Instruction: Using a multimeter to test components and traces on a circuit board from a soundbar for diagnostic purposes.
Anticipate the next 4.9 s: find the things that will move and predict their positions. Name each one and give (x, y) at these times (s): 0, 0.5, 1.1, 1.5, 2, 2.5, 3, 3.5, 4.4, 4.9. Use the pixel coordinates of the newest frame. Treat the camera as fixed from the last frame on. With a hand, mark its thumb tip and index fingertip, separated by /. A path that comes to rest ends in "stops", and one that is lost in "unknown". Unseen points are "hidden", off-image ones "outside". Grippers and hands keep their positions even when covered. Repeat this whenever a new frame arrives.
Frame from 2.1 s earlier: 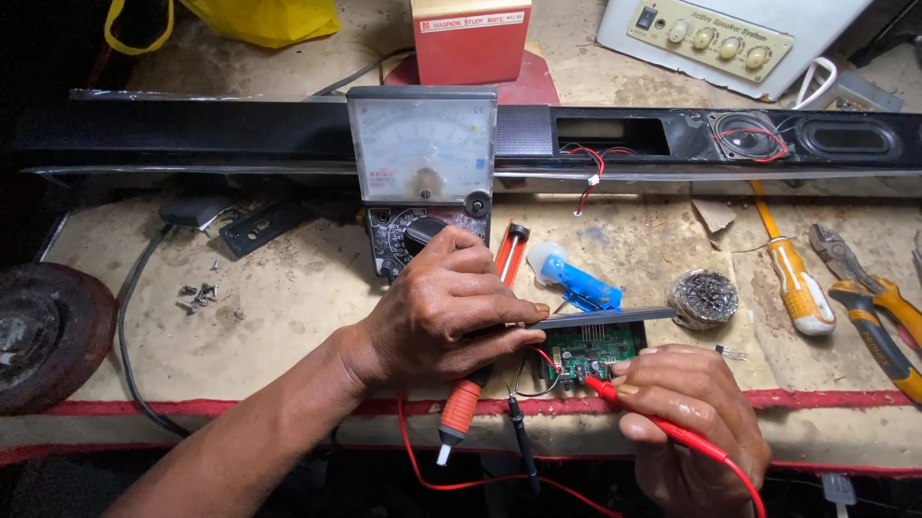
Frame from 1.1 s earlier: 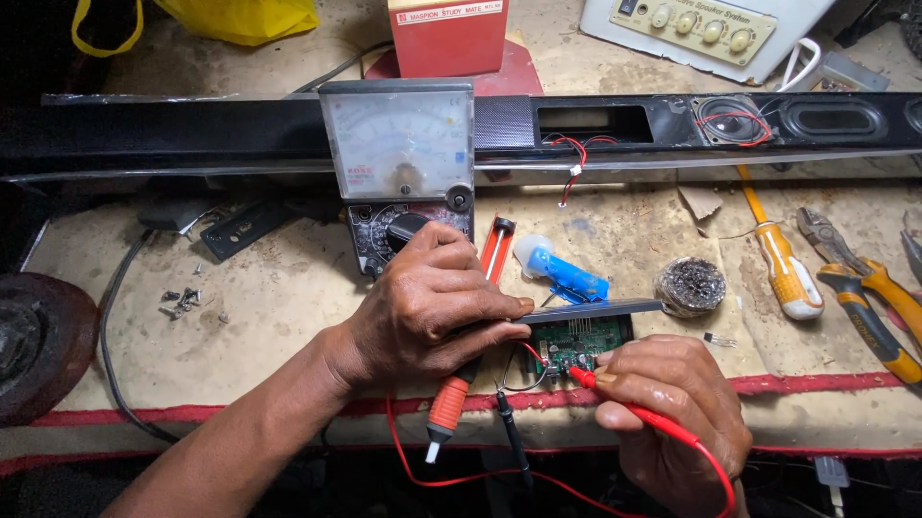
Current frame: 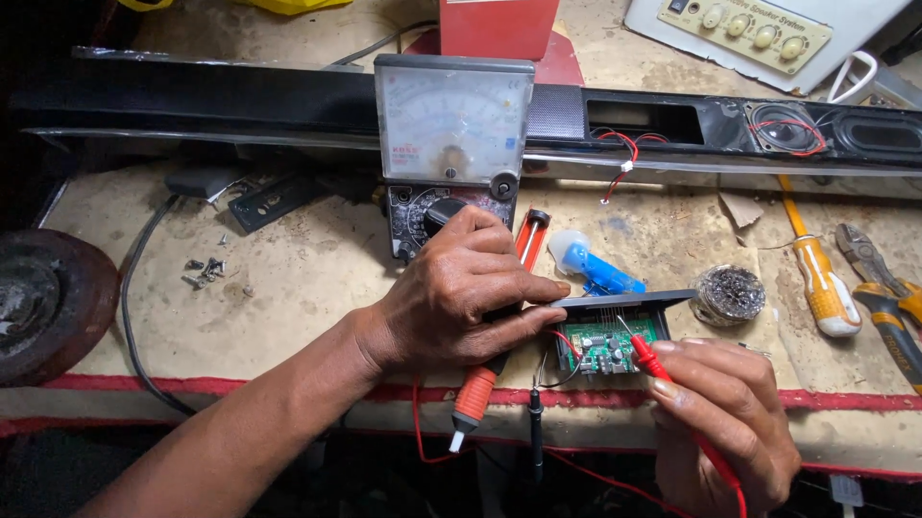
red multimeter test probe: (680, 407) (671, 383) (685, 381) (677, 383) (667, 380) (672, 372) (669, 366) (670, 373) (723, 416) (706, 413)
left hand: (563, 313)/(562, 295) (558, 303)/(572, 287) (556, 305)/(567, 288) (556, 305)/(570, 289) (556, 314)/(567, 298) (558, 326)/(563, 304) (555, 332)/(564, 310) (561, 322)/(568, 309) (565, 341)/(563, 317) (565, 335)/(566, 313)
right hand: (665, 409)/(659, 392) (628, 366)/(656, 366) (629, 371)/(673, 369) (619, 379)/(668, 369) (607, 388)/(653, 366) (598, 391)/(662, 357) (591, 393)/(663, 349) (614, 392)/(662, 358) (709, 426)/(711, 401) (690, 414)/(677, 390)

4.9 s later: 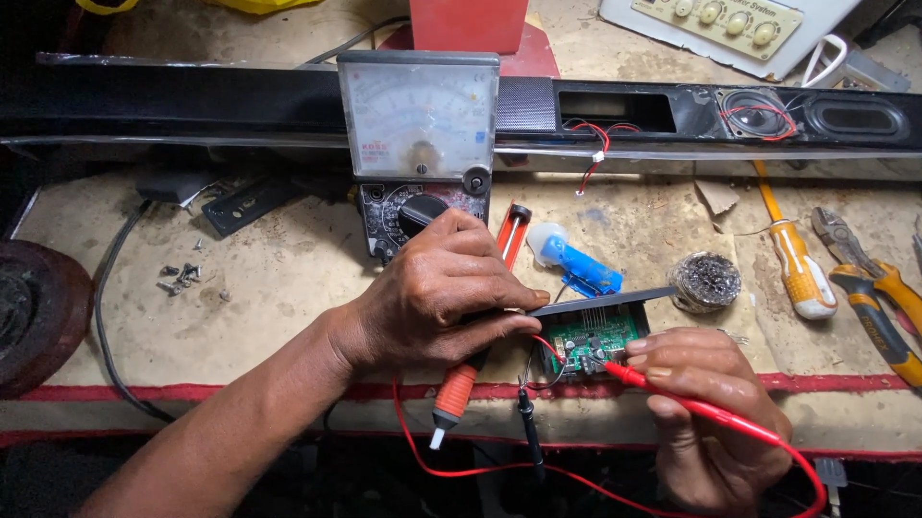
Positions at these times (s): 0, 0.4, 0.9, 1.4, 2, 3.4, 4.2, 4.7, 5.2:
red multimeter test probe: (680, 400) (710, 373) (728, 376) (713, 343) (711, 329) (681, 327) (675, 332) stops
green circuit board in black panel housing: (594, 334) (597, 335) (611, 342) (605, 308) (600, 293) (603, 274) stops
left hand: (539, 328)/(539, 305) (542, 325)/(541, 304) (565, 317)/(566, 303) (558, 272)/(556, 268) (554, 263)/(568, 255) (550, 258)/(563, 242) (550, 261)/(559, 254) (551, 268)/(558, 264) (553, 267)/(557, 262)
right hand: (664, 401)/(653, 378) (696, 377)/(687, 358) (713, 382)/(700, 360) (691, 353)/(674, 333) (686, 343)/(679, 315) (646, 342)/(646, 321) (638, 345)/(641, 329) (635, 350)/(634, 329) (633, 352)/(638, 327)

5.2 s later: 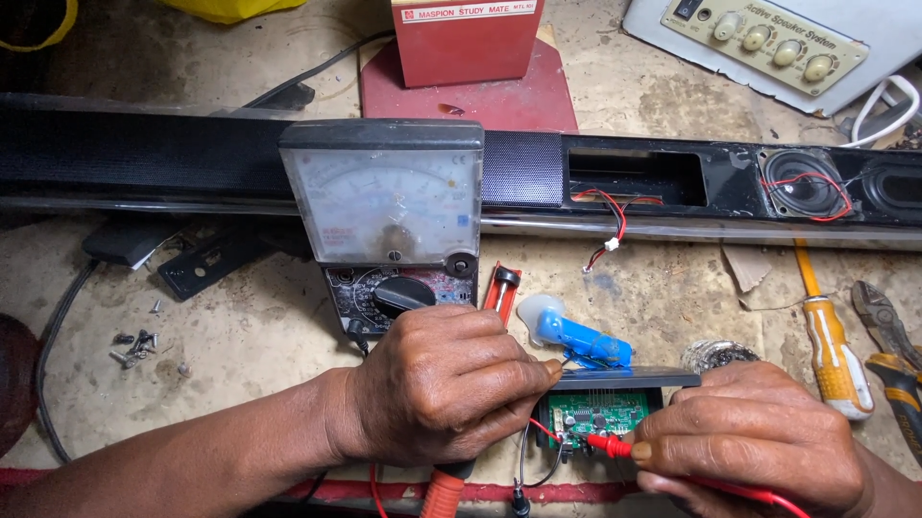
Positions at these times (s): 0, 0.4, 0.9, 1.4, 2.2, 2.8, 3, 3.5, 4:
red multimeter test probe: (680, 472) (679, 469) (677, 465) (672, 463) (671, 455) (696, 470) (696, 473) (706, 477) (705, 472)
right hand: (634, 480)/(641, 452) (638, 484)/(644, 456) (632, 480)/(636, 451) (635, 480)/(638, 454) (644, 471)/(641, 447) (663, 486)/(658, 462) (661, 488)/(658, 468) (670, 493)/(660, 463) (664, 482)/(666, 457)

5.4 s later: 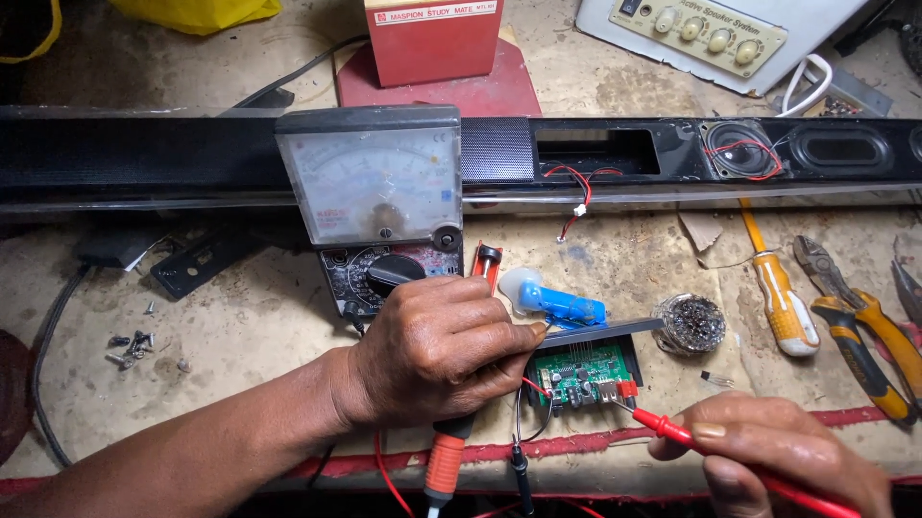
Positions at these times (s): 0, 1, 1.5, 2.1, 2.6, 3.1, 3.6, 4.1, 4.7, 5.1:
red multimeter test probe: (720, 460) (655, 453) (649, 459) (639, 465) stops
right hand: (713, 458)/(708, 435) (630, 434)/(643, 433) (616, 440)/(629, 444) (604, 439)/(618, 448) (606, 442)/(614, 445) (597, 450)/(610, 445) (600, 451)/(612, 446) (601, 450)/(613, 447) (600, 454)/(612, 445) (602, 448)/(608, 441)

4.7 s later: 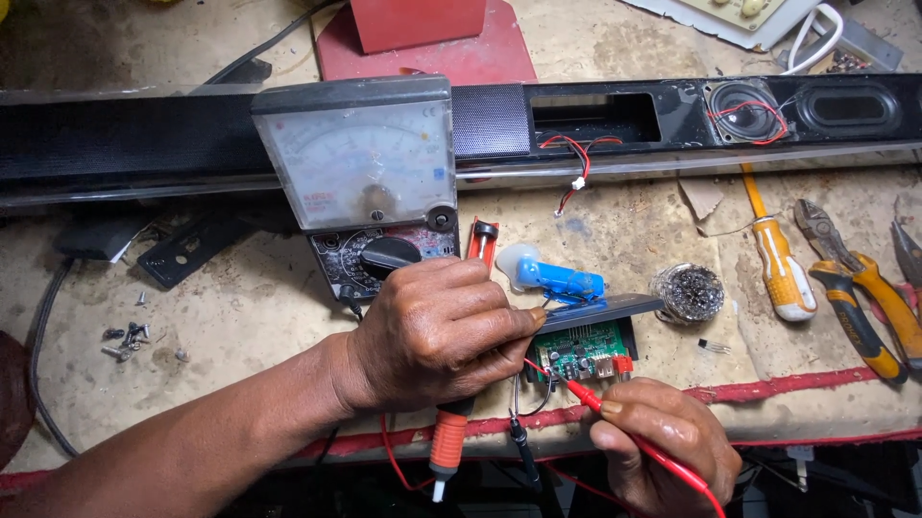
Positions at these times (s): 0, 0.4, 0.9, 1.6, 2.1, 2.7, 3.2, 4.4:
red multimeter test probe: (631, 433) (631, 433) (638, 437) (631, 435) (631, 430) (680, 404) (669, 389) (667, 389)
left hand: (535, 324)/(536, 322) (538, 324)/(535, 322) (537, 327)/(530, 324) (539, 333)/(535, 325) (532, 325)/(533, 323) (522, 326)/(522, 321) (527, 347)/(516, 337) (538, 357)/(554, 332)
right hand: (601, 425)/(612, 415) (602, 420)/(608, 412) (612, 428)/(623, 418) (602, 433)/(609, 415) (603, 422)/(613, 412) (599, 389)/(656, 394) (608, 366)/(651, 382) (633, 368)/(652, 382)

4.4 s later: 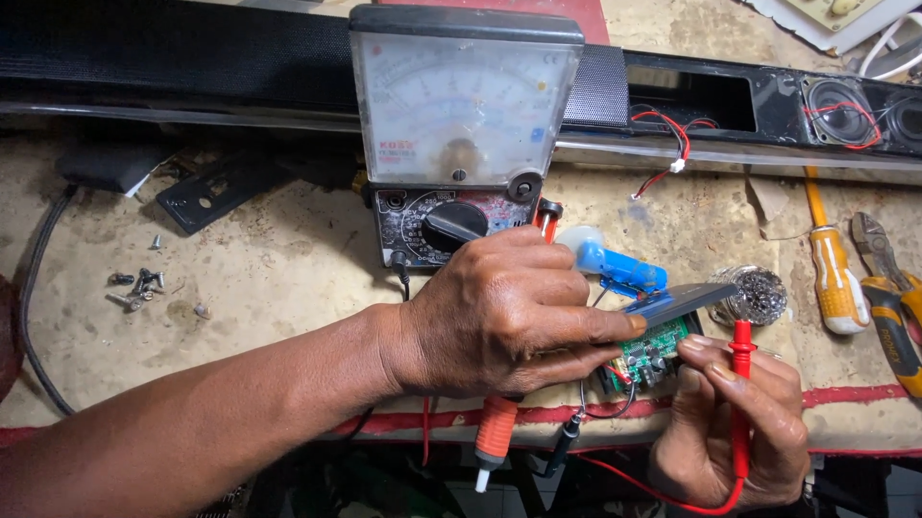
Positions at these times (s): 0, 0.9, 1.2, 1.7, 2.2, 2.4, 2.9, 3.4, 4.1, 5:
red multimeter test probe: (740, 394) (701, 463) (678, 463) (666, 465) (666, 461) (669, 462) (772, 415) (816, 375) (797, 312) (807, 328)
green circuit board in black panel housing: (655, 342) (649, 344) (646, 345) (652, 342) (652, 340) (654, 340) (656, 344) (680, 321) (664, 287) (691, 287)
left hand: (620, 351)/(640, 325) (613, 352)/(626, 334) (614, 352)/(622, 333) (616, 349)/(628, 330) (618, 351)/(626, 328) (616, 349)/(626, 326) (605, 325)/(629, 307) (617, 321)/(624, 294) (598, 311)/(646, 260) (617, 353)/(666, 257)
right hand: (698, 369)/(726, 386) (704, 504)/(699, 446) (679, 504)/(680, 450) (649, 478)/(659, 441) (655, 481)/(663, 442) (666, 497)/(672, 448) (694, 387)/(774, 399) (741, 348)/(799, 354) (733, 299)/(775, 284) (741, 305)/(763, 305)

